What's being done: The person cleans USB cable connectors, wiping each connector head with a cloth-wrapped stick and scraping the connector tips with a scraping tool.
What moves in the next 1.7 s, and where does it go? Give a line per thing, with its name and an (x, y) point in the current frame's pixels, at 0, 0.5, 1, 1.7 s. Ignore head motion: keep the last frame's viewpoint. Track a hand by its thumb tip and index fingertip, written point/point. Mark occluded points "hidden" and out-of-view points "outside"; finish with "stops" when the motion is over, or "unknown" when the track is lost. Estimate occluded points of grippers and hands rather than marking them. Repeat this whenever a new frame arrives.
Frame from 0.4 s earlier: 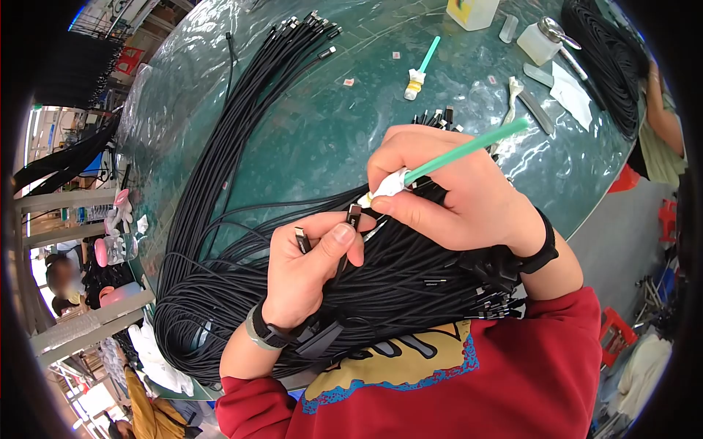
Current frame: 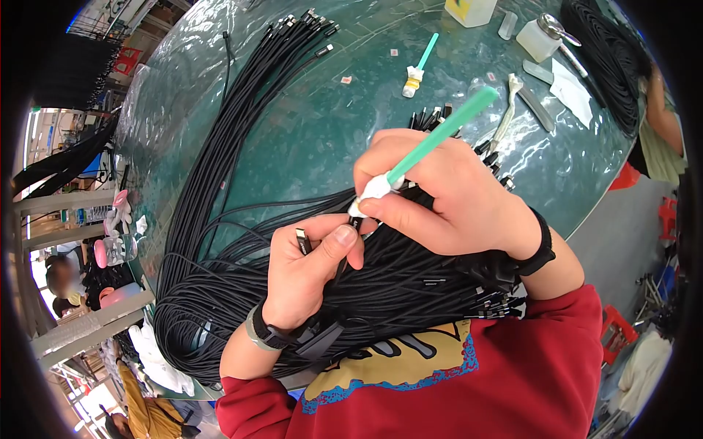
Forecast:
green stick with white cloth-wrapped tip: (423, 150) (427, 153) (429, 135) (402, 159)
left hand: (346, 226)/(366, 226) (338, 223)/(364, 228) (350, 229)/(369, 228) (359, 234)/(373, 214)

